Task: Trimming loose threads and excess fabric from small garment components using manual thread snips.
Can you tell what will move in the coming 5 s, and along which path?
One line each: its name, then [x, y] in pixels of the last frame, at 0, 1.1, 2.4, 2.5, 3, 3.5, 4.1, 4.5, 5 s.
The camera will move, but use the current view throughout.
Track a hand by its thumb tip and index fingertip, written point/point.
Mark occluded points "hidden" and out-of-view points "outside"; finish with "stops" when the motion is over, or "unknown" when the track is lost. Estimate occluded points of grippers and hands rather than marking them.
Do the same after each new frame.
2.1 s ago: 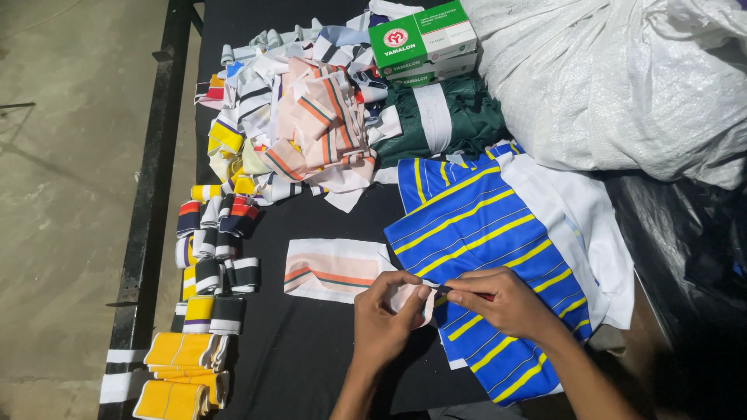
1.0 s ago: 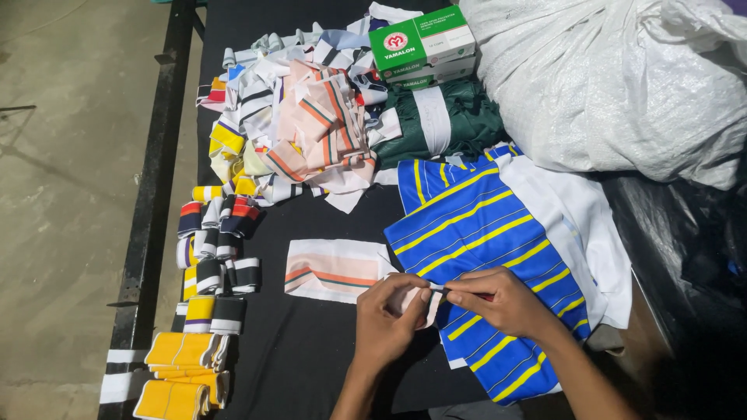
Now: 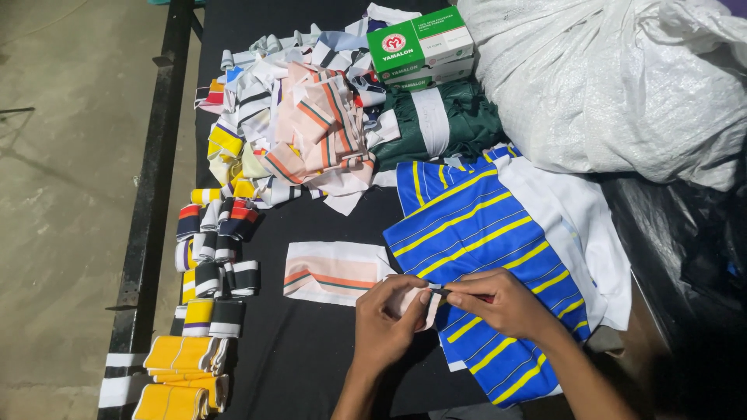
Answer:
dark thread snips: [462, 294] [462, 293] [468, 296] [469, 296] [468, 297] [469, 297] [474, 297] stops
left hand: [429, 292]/[426, 283] [431, 294]/[427, 282] [434, 296]/[430, 284] [435, 296]/[431, 285] [437, 299]/[434, 287] [437, 299]/[433, 287] [444, 303]/[442, 290] stops
right hand: [452, 299]/[437, 286] [450, 299]/[436, 287] [448, 299]/[434, 290] [448, 300]/[434, 294] [446, 300]/[442, 309] [448, 301]/[438, 304] [448, 301]/[445, 310] [447, 300]/[454, 316] [447, 301]/[439, 306]

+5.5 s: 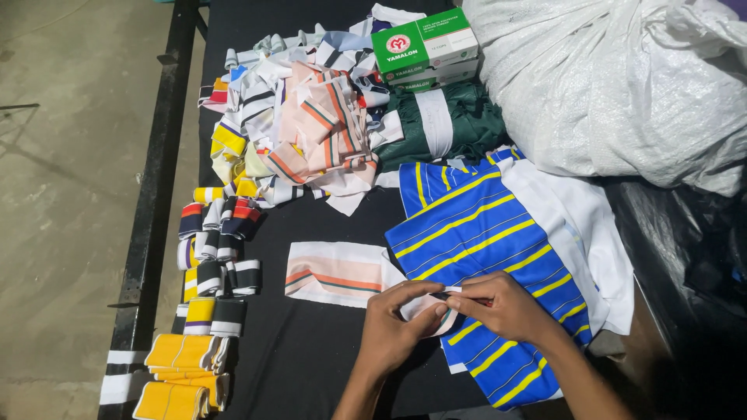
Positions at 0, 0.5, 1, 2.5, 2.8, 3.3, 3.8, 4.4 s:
dark thread snips: [479, 300] [479, 301] [480, 301] [480, 300] [476, 290] [461, 299] [466, 301] [485, 283]
left hand: [444, 305]/[443, 289] [449, 307]/[448, 291] [449, 307]/[448, 290] [446, 307]/[443, 282] [447, 310]/[426, 253] [432, 332]/[440, 255] [432, 330]/[438, 260] [478, 353]/[494, 354]
right hand: [450, 303]/[457, 319] [450, 303]/[439, 305] [450, 304]/[439, 307] [452, 302]/[438, 299] [470, 289]/[451, 282] [441, 306]/[427, 301] [437, 307]/[442, 314] [459, 286]/[456, 285]

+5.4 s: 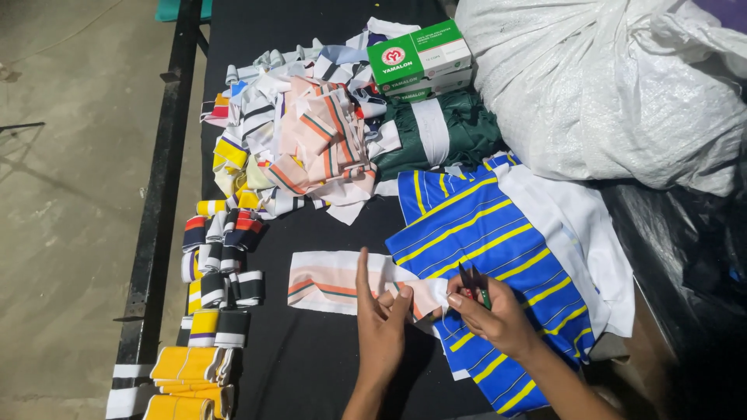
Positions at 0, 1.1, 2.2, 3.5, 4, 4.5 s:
dark thread snips: [474, 287] [470, 291] [450, 308] [445, 301] [445, 302] [452, 311]
left hand: [406, 287]/[365, 251] [428, 303]/[428, 296] [412, 291]/[410, 281] [418, 292]/[416, 281] [413, 290]/[409, 280] [413, 291]/[406, 279]
right hand: [451, 302]/[449, 302] [449, 298]/[448, 300] [443, 306]/[432, 318] [437, 308]/[431, 315] [440, 308]/[437, 320] [445, 314]/[438, 320]

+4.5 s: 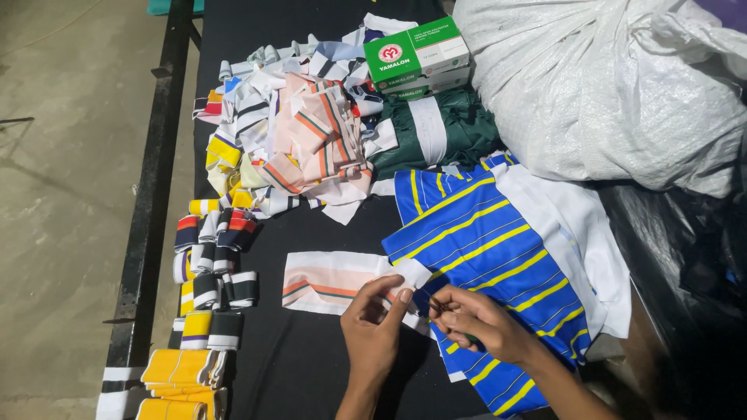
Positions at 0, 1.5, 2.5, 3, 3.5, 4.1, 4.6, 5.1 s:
dark thread snips: [448, 312] [443, 306] [440, 298] [438, 296] stops
left hand: [409, 292]/[401, 279] [418, 296]/[412, 282] [427, 302]/[410, 272] stops

